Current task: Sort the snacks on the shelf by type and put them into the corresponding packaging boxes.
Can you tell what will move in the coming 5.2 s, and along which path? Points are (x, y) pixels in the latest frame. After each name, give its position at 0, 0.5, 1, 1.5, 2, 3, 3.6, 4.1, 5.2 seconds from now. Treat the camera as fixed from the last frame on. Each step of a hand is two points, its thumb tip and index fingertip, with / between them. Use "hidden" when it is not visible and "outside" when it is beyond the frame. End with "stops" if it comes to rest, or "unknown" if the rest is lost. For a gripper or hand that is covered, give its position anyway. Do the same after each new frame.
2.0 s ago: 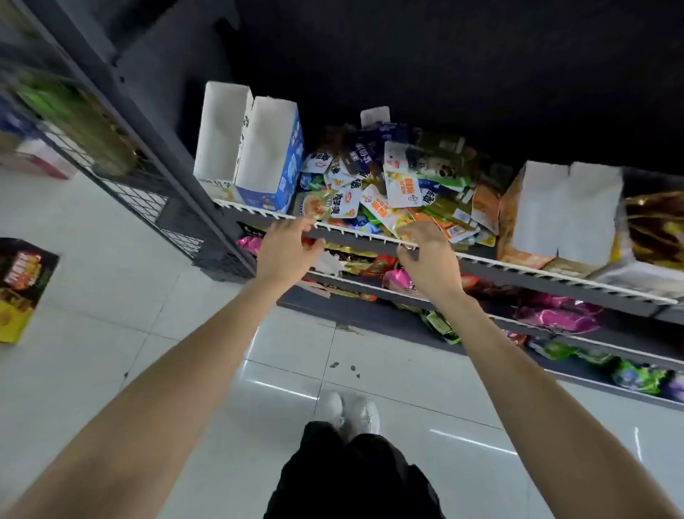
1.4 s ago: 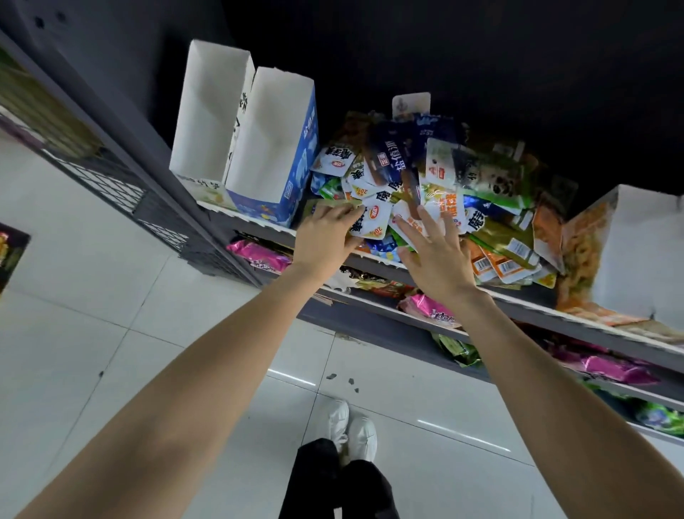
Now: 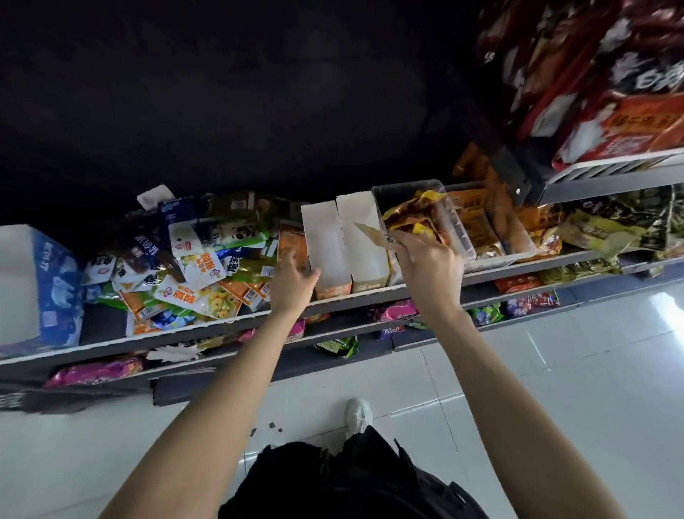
olive and white snack packet: (374, 235) (364, 268) (369, 270) stops
orange and white snack packet: (198, 297) (198, 297) (198, 297) (193, 301) (196, 304) (327, 276) (333, 281) stops
orange and white snack packet: (292, 246) (292, 246) (292, 246) (292, 246) (292, 246) (292, 246) (292, 246) (292, 243) (331, 254)
left hand: (320, 265)/(296, 248) (324, 282)/(311, 265) (139, 341)/(134, 334) (165, 296)/(156, 293) (176, 282)/(175, 257) (307, 273)/(308, 253) (299, 287)/(285, 254) (283, 240)/(277, 240) (321, 253)/(314, 254)
right hand: (399, 246)/(392, 235) (380, 277)/(357, 263) (233, 319)/(220, 313) (181, 319)/(191, 302) (198, 282)/(194, 251) (347, 284)/(331, 275) (335, 289)/(332, 277) (322, 263)/(330, 225) (345, 243)/(345, 240)

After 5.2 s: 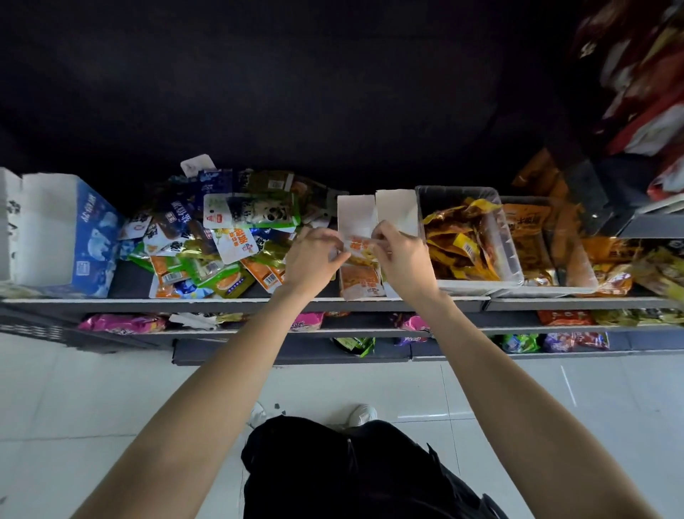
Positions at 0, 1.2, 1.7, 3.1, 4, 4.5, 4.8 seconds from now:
orange and white snack packet: (360, 251) (355, 271) (355, 271) (355, 271) (355, 271) (355, 271) hidden
olive and white konjac packet: hidden (286, 249) (333, 271) (383, 262) stops
orange and white snack packet: (234, 241) (234, 241) (234, 241) (234, 241) (324, 257) (364, 245) (346, 259)
left hand: (349, 249)/(342, 249) (238, 285)/(238, 279) (321, 268)/(321, 250) (242, 268)/(229, 240) (305, 258)/(303, 230) (350, 235)/(352, 235) (333, 251)/(347, 240)
right hand: (377, 243)/(378, 239) (310, 257)/(298, 245) (342, 264)/(357, 215) (286, 277)/(274, 250) (334, 250)/(348, 233) (387, 251)/(375, 241) (369, 262)/(342, 247)

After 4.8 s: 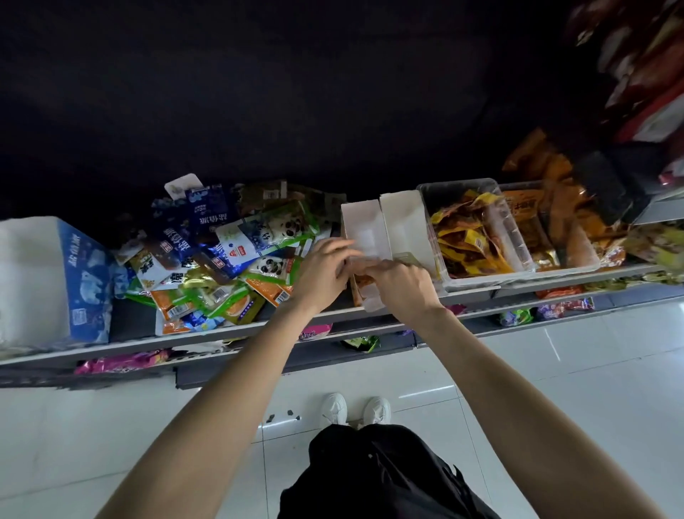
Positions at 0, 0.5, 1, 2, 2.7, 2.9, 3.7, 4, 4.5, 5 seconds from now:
orange and white snack packet: hidden (298, 285) (290, 257) (366, 281) (365, 272) (365, 272) (365, 272) hidden hidden hidden
orange and white snack packet: (269, 289) (269, 289) (269, 289) (269, 289) (256, 287) (257, 282) (399, 259) (373, 276) (365, 267) (365, 267)
left hand: (347, 263)/(359, 250) (304, 310)/(293, 283) (259, 261)/(263, 260) (355, 285)/(355, 268) (275, 288)/(277, 283) (241, 265)/(240, 259) (354, 262)/(342, 250) (358, 271)/(350, 251) (296, 292)/(289, 276) (250, 254)/(228, 255)
right hand: (387, 271)/(356, 259) (329, 295)/(305, 278) (312, 286)/(330, 247) (384, 276)/(367, 270) (361, 297)/(342, 285) (326, 292)/(323, 261) (426, 256)/(421, 252) (396, 268)/(370, 260) (353, 274)/(338, 267) (286, 270)/(277, 239)

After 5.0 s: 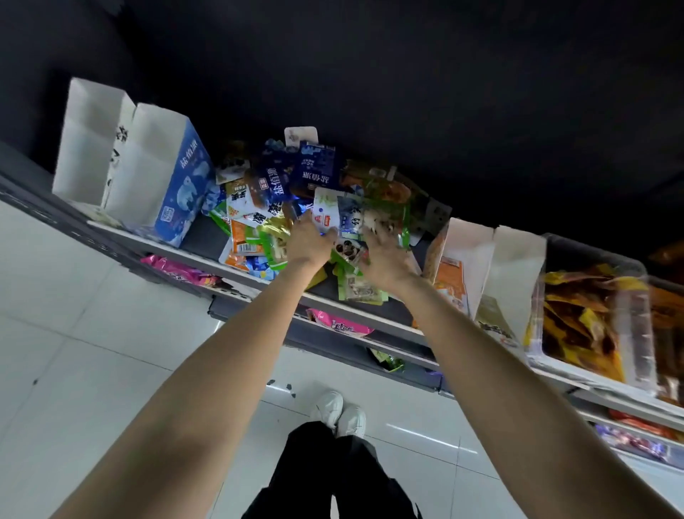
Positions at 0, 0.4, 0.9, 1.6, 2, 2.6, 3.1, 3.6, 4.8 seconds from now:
green panda bamboo shoot packet: (360, 217) (371, 240) (350, 308) (57, 201) (27, 120) (63, 192) stops
green panda bamboo shoot packet: (285, 246) (285, 246) (285, 246) (285, 246) (285, 246) (285, 246) (285, 246) (275, 230) (108, 127)
left hand: (335, 225)/(313, 217) (345, 229)/(340, 227) (315, 291)/(315, 274) (54, 218)/(60, 208) (41, 210)/(59, 191) (16, 204)/(2, 196) (206, 246)/(213, 233) (260, 222)/(257, 229) (24, 215)/(26, 189)
right hand: (360, 257)/(365, 222) (386, 261)/(403, 217) (350, 300)/(352, 295) (116, 188)/(116, 191) (75, 130)/(74, 120) (100, 224)/(80, 201) (272, 269)/(272, 248) (276, 263)/(264, 261) (75, 116)/(98, 110)

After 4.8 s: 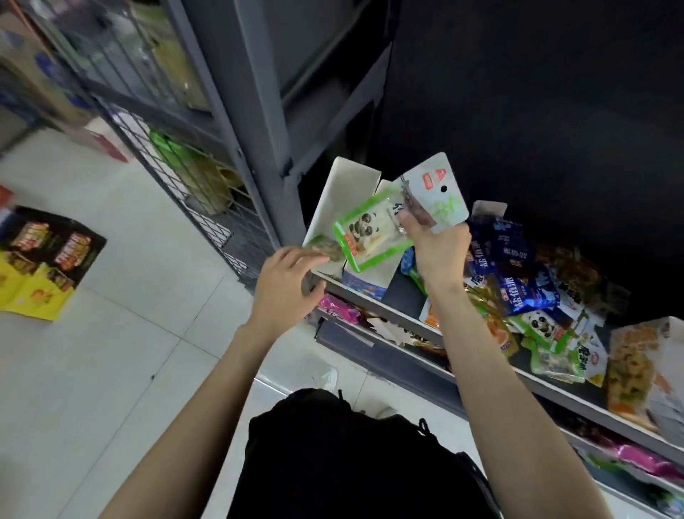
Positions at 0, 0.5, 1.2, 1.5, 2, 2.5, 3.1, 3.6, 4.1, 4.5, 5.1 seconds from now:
green panda bamboo shoot packet: (398, 214) (324, 244) (332, 240) stops
blue polar bear snack packet: (481, 257) (481, 257) (481, 257) (469, 245) (471, 247) (514, 250) (385, 229) (412, 226) (364, 272) (376, 276) (375, 273)
blue polar bear snack packet: (511, 248) (511, 248) (511, 248) (511, 248) (511, 248) (511, 248) (511, 248) (511, 248) (511, 248) (490, 237) (490, 265)
left hand: (321, 280)/(325, 258) (307, 269)/(312, 267) (403, 274)/(406, 264) (410, 280)/(410, 257) (423, 283)/(432, 268) (493, 262)/(487, 223) (376, 229)/(369, 222) (382, 240)/(379, 210) (359, 268)/(360, 266) (383, 271)/(382, 267) (494, 271)/(492, 252)
right hand: (401, 214)/(412, 207) (336, 251)/(334, 244) (463, 268)/(459, 252) (465, 276)/(470, 252) (480, 278)/(479, 265) (556, 244)/(550, 250) (428, 223)/(437, 220) (418, 223)/(423, 211) (376, 277)/(374, 270) (481, 261)/(476, 242) (523, 261)/(523, 254)

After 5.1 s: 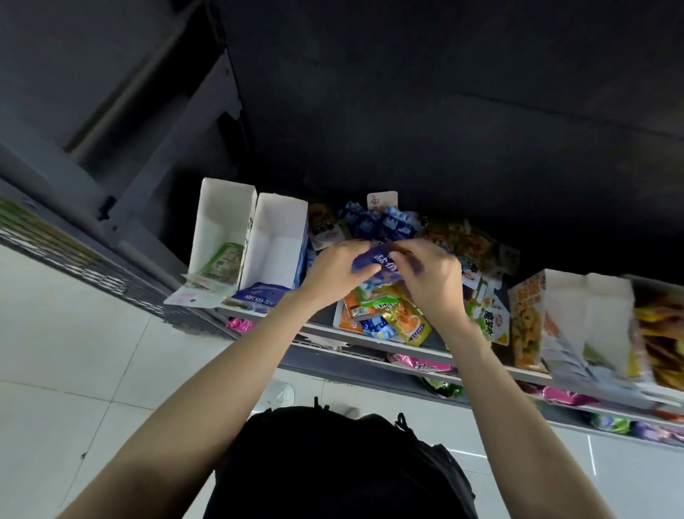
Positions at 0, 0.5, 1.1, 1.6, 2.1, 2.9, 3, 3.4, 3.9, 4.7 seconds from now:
blue polar bear snack packet: (377, 259) (300, 269) (242, 280) (238, 298) (249, 293) (249, 293) (249, 293) (249, 293) (249, 293) hidden
blue polar bear snack packet: (398, 226) (398, 226) (398, 226) (398, 226) (398, 226) (375, 267) (354, 257) (344, 268) (262, 257) (256, 285)
left hand: (378, 266)/(375, 247) (298, 258)/(296, 254) (236, 271)/(231, 269) (232, 288)/(235, 282) (249, 288)/(258, 294) (357, 275)/(360, 263) (340, 268)/(341, 259) (330, 308)/(327, 282) (241, 246)/(242, 244) (243, 282)/(251, 276)
right hand: (397, 251)/(396, 245) (333, 264)/(336, 263) (271, 271)/(266, 262) (260, 290)/(250, 280) (373, 274)/(373, 259) (424, 250)/(428, 240) (412, 259)/(425, 251) (357, 257)/(361, 275) (271, 239)/(271, 233) (275, 286)/(271, 280)

